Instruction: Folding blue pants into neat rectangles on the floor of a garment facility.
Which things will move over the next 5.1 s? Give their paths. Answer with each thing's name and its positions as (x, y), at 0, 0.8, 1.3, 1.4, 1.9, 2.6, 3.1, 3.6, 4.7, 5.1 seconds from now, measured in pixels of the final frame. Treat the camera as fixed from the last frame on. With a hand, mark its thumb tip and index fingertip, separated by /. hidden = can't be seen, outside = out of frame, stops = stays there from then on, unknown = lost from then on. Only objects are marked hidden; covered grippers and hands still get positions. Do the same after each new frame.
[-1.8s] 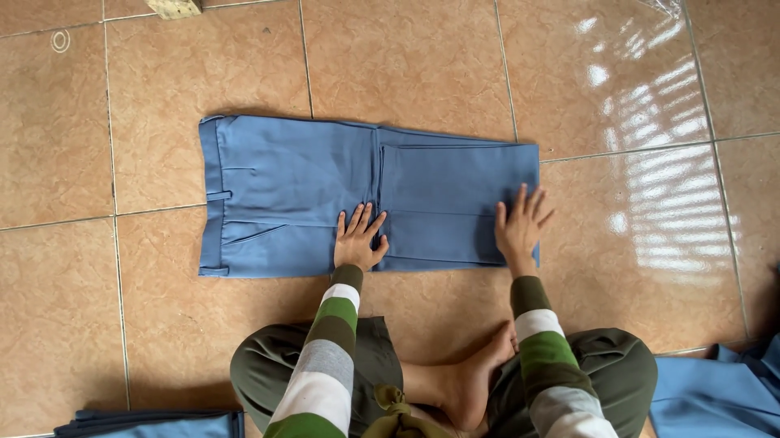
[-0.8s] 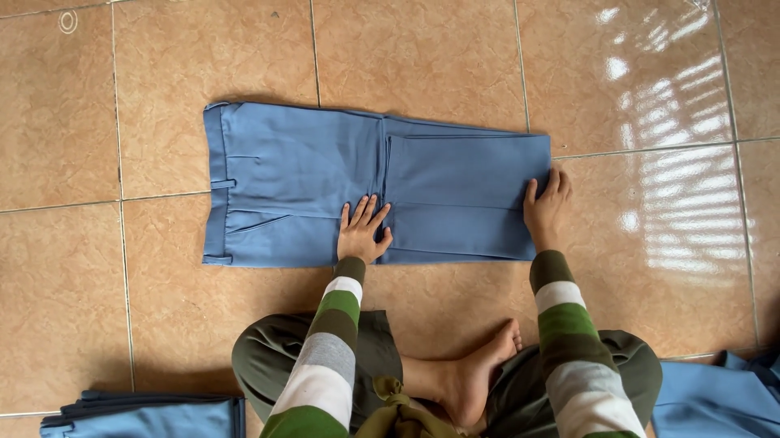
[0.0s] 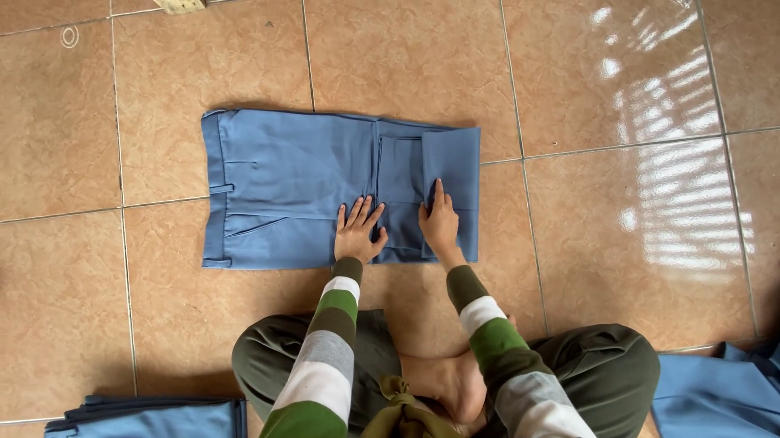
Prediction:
blue pants: (347, 191) (399, 199) (466, 206) (468, 204) (458, 204) (421, 204) (414, 203) (410, 199) (432, 192) (433, 191)
left hand: (381, 226)/(384, 203) (434, 238)/(434, 211) (378, 226)/(371, 200) (378, 224)/(363, 197) (372, 223)/(357, 197) (348, 216)/(350, 205) (339, 218)/(333, 200) (392, 219)/(370, 194) (412, 235)/(397, 208) (406, 233)/(394, 210)
right hand: (426, 205)/(441, 182) (480, 212)/(495, 189) (549, 222)/(565, 199) (552, 222)/(569, 200) (519, 210)/(531, 191) (351, 218)/(358, 194) (385, 219)/(392, 195) (400, 226)/(402, 198) (418, 227)/(436, 207) (462, 228)/(476, 203)

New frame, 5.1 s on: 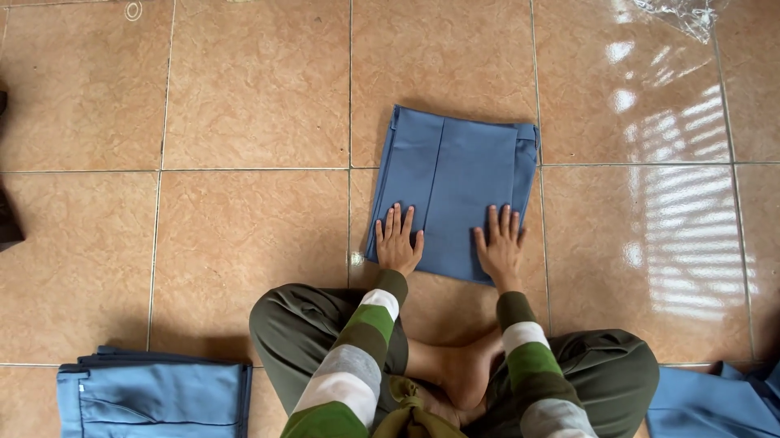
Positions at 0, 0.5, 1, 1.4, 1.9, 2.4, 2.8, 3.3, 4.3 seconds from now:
blue pants: (451, 195) (451, 195) (447, 190) (446, 190) (500, 194) (544, 170) (454, 184) stops
left hand: (421, 231)/(412, 207) (419, 187)/(414, 162) (418, 190)/(409, 165) (417, 192)/(406, 168) (471, 201)/(461, 176) (483, 190)/(476, 171) (389, 167)/(377, 154) (432, 213)/(419, 187) (428, 187)/(414, 161)
right hand: (476, 229)/(491, 207) (433, 199)/(448, 174) (500, 204)/(530, 197) (488, 199)/(502, 189) (536, 187)/(540, 181) (500, 165)/(507, 144) (398, 199)/(405, 163) (465, 216)/(486, 193) (468, 181)/(492, 159)

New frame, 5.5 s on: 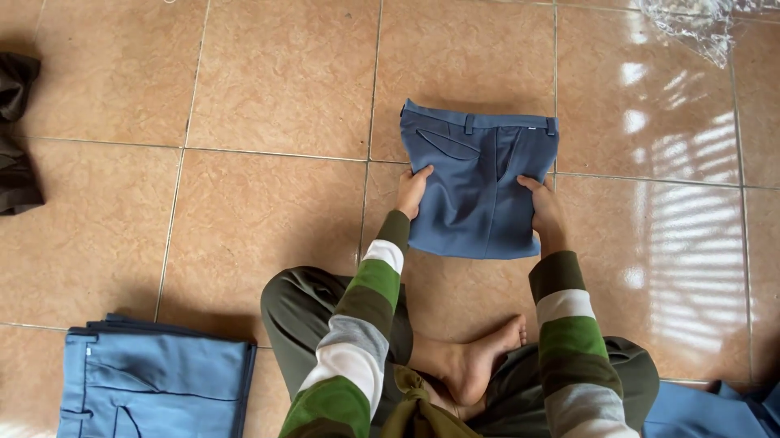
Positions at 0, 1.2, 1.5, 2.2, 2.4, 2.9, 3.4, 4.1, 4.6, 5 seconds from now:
blue pants: (477, 181) (171, 286) (138, 421) (175, 418) (164, 424) stops
left hand: (435, 165)/(425, 169) (139, 335)/(142, 331) outside outside (191, 437)/outside (191, 432)/outside (192, 432)/outside (190, 408)/(142, 429) (220, 288)/(168, 287) (304, 208)/(263, 183)
right hand: (515, 174)/(536, 170) (197, 245)/(219, 218) (153, 364)/(156, 342) (211, 349)/(199, 323) (172, 375)/(137, 359) (187, 387)/(158, 364) (186, 393)/(164, 365) (194, 360)/(188, 326) (227, 291)/(212, 254) (315, 220)/(318, 181)

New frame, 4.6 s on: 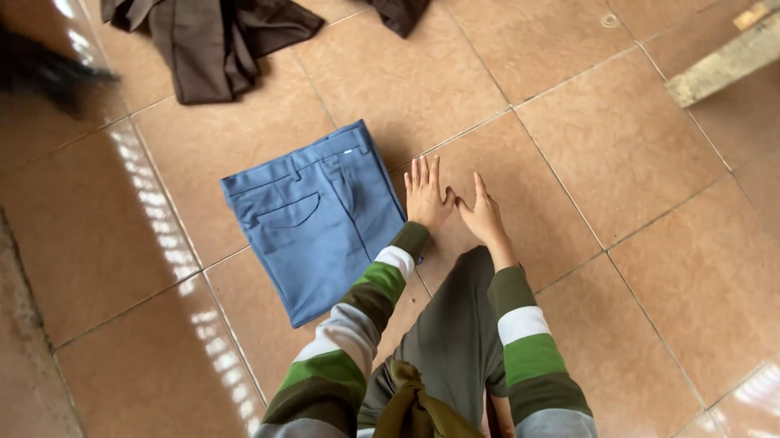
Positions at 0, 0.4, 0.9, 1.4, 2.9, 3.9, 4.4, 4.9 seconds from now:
left hand: (450, 193)/(435, 155) (558, 224)/(565, 182) (614, 304)/(634, 270) (653, 382)/(687, 359) outside outside outside outside
right hand: (456, 202)/(478, 173) (557, 241)/(591, 225) (625, 315)/(658, 312) (668, 399)/(704, 407) outside outside outside outside

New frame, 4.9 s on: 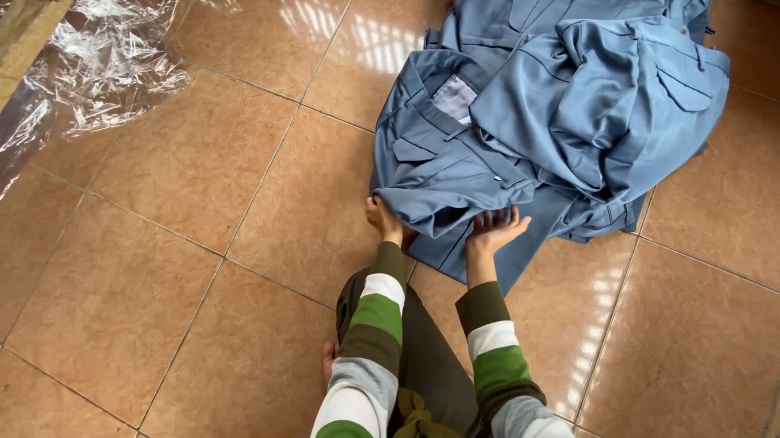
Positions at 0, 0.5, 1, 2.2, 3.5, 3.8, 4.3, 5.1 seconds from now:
blue pants: (441, 152) (403, 153) (365, 159) (196, 262) (151, 353) (146, 369) (162, 369) (96, 427)
left hand: (377, 196)/(384, 198) (383, 168)/(362, 191) (372, 199)/(340, 188) (231, 287)/(195, 312) (220, 382)/(165, 383) outside outside outside
right hand: (528, 210)/(514, 206) (434, 202)/(434, 190) (443, 178)/(430, 186) (251, 242)/(256, 218) (177, 387)/(181, 377) (153, 362)/(160, 340) (156, 345)/(174, 345) (23, 436)/(74, 414)

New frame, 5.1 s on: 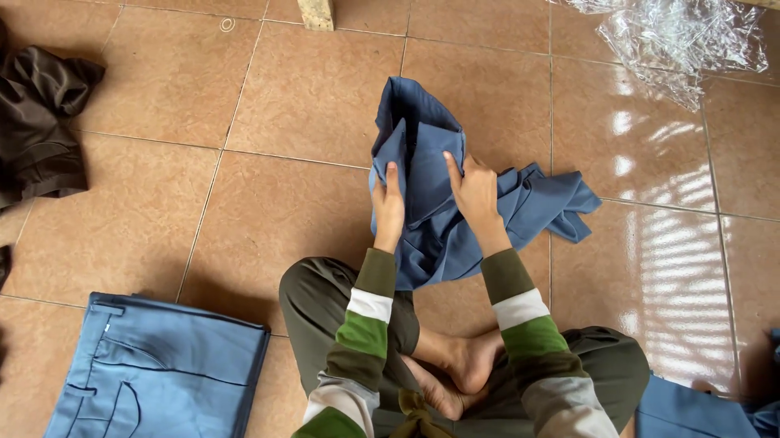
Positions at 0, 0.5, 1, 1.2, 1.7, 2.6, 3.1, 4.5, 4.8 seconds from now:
blue pants: (451, 195) (462, 207) (454, 190) (450, 175) (489, 105) (450, 177) (453, 179) (434, 182) (419, 177)
left hand: (393, 156)/(387, 156) (415, 157)/(411, 151) (384, 144)/(393, 130) (373, 146)/(382, 126) (369, 99)/(371, 81) (325, 213)/(308, 217) (433, 215)/(447, 194) (369, 203)/(368, 182) (371, 211)/(351, 175)
right hand: (447, 150)/(464, 177) (413, 186)/(416, 146) (421, 222)/(437, 197) (431, 214)/(450, 213) (564, 130)/(571, 104) (483, 232)/(484, 221) (450, 219)/(456, 209) (545, 220)/(550, 206) (525, 211)/(531, 201)

